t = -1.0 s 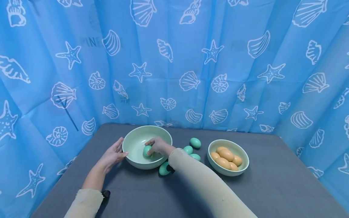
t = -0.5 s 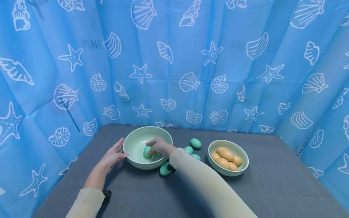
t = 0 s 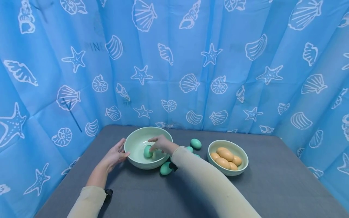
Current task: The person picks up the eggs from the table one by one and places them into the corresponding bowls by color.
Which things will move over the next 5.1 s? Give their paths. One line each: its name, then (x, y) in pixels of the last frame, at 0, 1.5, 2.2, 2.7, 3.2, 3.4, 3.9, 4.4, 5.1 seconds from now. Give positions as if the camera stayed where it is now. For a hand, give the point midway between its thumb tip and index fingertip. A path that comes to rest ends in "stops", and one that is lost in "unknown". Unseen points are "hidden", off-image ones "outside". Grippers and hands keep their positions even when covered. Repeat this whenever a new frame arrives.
green egg: (196, 156) (196, 156) (196, 156) (193, 159) (193, 159) (193, 160) (193, 160) (191, 158) (187, 151)
right hand: (151, 146) (187, 146) (194, 156) (194, 158) (194, 159) (194, 159) (194, 159) (193, 157) (189, 150)

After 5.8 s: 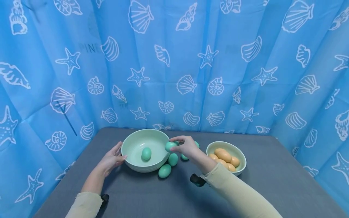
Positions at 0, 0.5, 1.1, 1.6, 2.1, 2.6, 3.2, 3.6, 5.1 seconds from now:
green egg: (172, 147) (160, 147) (153, 155) (151, 160) (149, 162) stops
right hand: (173, 145) (162, 145) (154, 155) (152, 161) (150, 164) (152, 160) (172, 143) (184, 144) (187, 154)

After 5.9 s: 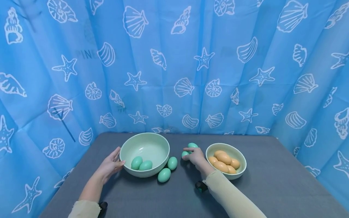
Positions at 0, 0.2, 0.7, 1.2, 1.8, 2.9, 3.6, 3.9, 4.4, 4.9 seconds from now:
green egg: (186, 156) (187, 154) (184, 150) (172, 146) (152, 147) (148, 153) stops
right hand: (187, 154) (188, 152) (185, 148) (173, 144) (154, 146) (147, 152) (148, 156) (148, 156) (147, 155) (150, 149)

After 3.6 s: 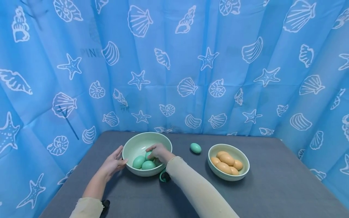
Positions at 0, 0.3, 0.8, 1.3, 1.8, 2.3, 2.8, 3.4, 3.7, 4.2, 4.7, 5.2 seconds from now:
right hand: (150, 156) (150, 155) (150, 155) (152, 149) (165, 142) (182, 140) (195, 143) (197, 144) (197, 145) stops

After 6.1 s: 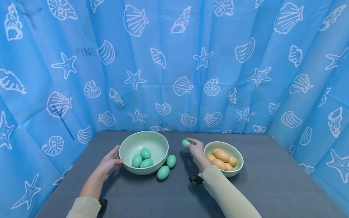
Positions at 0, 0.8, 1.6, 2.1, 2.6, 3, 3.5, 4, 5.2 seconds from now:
green egg: (187, 144) (170, 140) (155, 141) (152, 140) (150, 144) (151, 147) (150, 149) stops
right hand: (189, 142) (172, 138) (158, 139) (154, 139) (151, 142) (152, 145) (152, 148) (153, 147) (171, 140)

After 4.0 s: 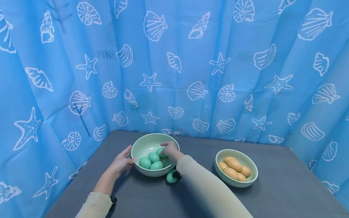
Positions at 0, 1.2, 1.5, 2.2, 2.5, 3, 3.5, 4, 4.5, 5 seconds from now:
green egg: (182, 165) (182, 165) (182, 165) (182, 165) (182, 165) (182, 166) (182, 166) (185, 164) (188, 154) (181, 150)
right hand: (164, 150) (182, 144) (183, 151) (181, 168) (182, 168) (183, 168) (183, 167) (186, 165) (189, 153) (183, 149)

